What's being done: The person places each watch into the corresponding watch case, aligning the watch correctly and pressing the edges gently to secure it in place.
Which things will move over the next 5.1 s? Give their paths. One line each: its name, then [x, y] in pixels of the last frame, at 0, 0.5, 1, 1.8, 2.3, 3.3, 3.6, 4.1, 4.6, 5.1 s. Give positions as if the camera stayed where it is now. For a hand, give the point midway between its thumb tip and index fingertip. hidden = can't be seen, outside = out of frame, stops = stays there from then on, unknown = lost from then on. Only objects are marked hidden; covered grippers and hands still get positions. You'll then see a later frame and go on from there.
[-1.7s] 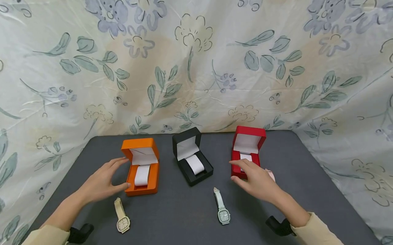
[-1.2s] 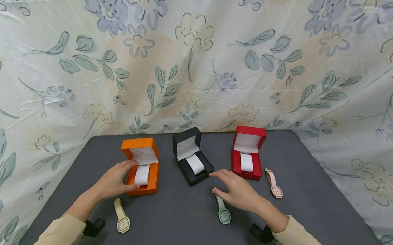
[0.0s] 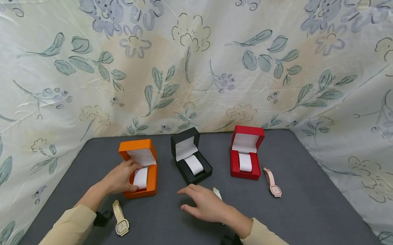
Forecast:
white watch cushion: [141, 178] [139, 175] [130, 176] [113, 181] [112, 181] [120, 173] [130, 173] [153, 178] [179, 178] [193, 175]
cream wristwatch: [122, 225] [122, 225] [122, 225] [121, 226] [121, 226] [139, 208] [157, 193] [181, 176] [201, 168] [206, 169]
left hand: [141, 179] [139, 176] [129, 177] [112, 184] [110, 184] [118, 177] [128, 176] [152, 179] [179, 179] [193, 177]
right hand: [180, 202] [161, 211] [143, 217] [123, 225] [123, 228] [142, 209] [159, 195] [183, 178] [201, 167] [208, 168]

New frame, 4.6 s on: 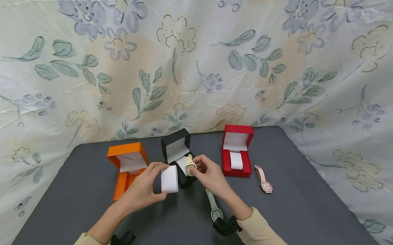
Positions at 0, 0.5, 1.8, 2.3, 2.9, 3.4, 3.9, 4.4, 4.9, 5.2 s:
white watch cushion: [170, 180] [183, 176] [188, 174] [189, 174] [188, 172] [189, 173] [192, 176] stops
cream wristwatch: [191, 168] [196, 169] [196, 173] [197, 171] [195, 172] [196, 172] [199, 175] stops
left hand: [169, 181] [183, 178] [188, 175] [189, 175] [188, 174] [188, 175] [192, 178] stops
right hand: [192, 168] [198, 168] [198, 175] [200, 177] [198, 178] [198, 176] [201, 178] stops

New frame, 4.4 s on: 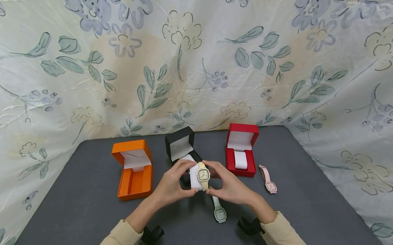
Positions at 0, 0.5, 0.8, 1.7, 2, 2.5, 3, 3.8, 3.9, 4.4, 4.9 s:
white watch cushion: [198, 176] [199, 176] [199, 177] [197, 177] [196, 177] [189, 177] [173, 177] [146, 177] [144, 177] [137, 177] [134, 178]
cream wristwatch: [203, 175] [203, 175] [203, 176] [199, 177] [198, 176] [190, 176] [174, 175] [147, 174] [145, 174] [138, 174] [136, 175]
left hand: [199, 178] [199, 177] [199, 178] [197, 178] [196, 179] [188, 179] [171, 178] [144, 179] [142, 179] [135, 177] [132, 179]
right hand: [205, 178] [204, 178] [204, 178] [200, 178] [200, 179] [193, 179] [178, 177] [151, 177] [148, 176] [141, 175] [138, 177]

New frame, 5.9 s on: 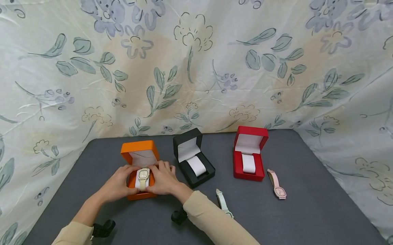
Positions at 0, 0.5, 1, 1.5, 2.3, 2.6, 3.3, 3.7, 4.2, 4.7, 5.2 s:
orange watch box: [141, 169] [141, 169] [141, 169] [141, 169] [141, 170] [141, 170] [140, 175] [140, 179] [140, 180] stops
left hand: [141, 180] [141, 180] [135, 175] [123, 155] [127, 144] [127, 146] [127, 156] [127, 164] [129, 174] [129, 187] [130, 190]
right hand: [146, 178] [147, 178] [152, 166] [149, 147] [150, 144] [150, 146] [149, 156] [148, 161] [149, 172] [149, 186] [150, 189]

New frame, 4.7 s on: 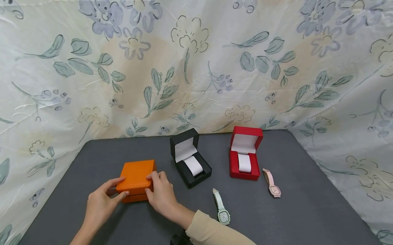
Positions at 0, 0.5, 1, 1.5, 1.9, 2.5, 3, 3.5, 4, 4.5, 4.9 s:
left hand: [126, 186] [127, 190] [128, 190] [143, 179] [162, 175] [185, 171] [193, 166] stops
right hand: [147, 185] [147, 189] [150, 187] [167, 176] [187, 172] [208, 173] [218, 180] [222, 192] [226, 208] [225, 217] [225, 216]

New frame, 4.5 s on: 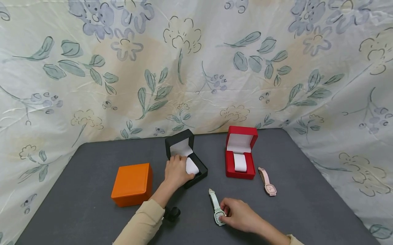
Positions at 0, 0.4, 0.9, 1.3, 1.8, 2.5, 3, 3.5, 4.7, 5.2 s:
white watch cushion: [191, 167] [191, 166] [191, 165] [192, 163] [192, 168] [194, 181] [199, 186] [198, 188] [198, 182] [199, 182]
mint green wristwatch: [219, 216] [219, 215] [219, 204] [220, 196] [220, 186] [214, 179] [209, 179] [206, 181] [205, 176] [206, 177]
left hand: [191, 168] [191, 167] [191, 165] [193, 163] [194, 169] [197, 181] [201, 186] [200, 189] [198, 182] [199, 182]
right hand: [221, 217] [221, 216] [222, 205] [224, 197] [224, 188] [216, 178] [211, 178] [209, 181] [208, 182] [211, 185]

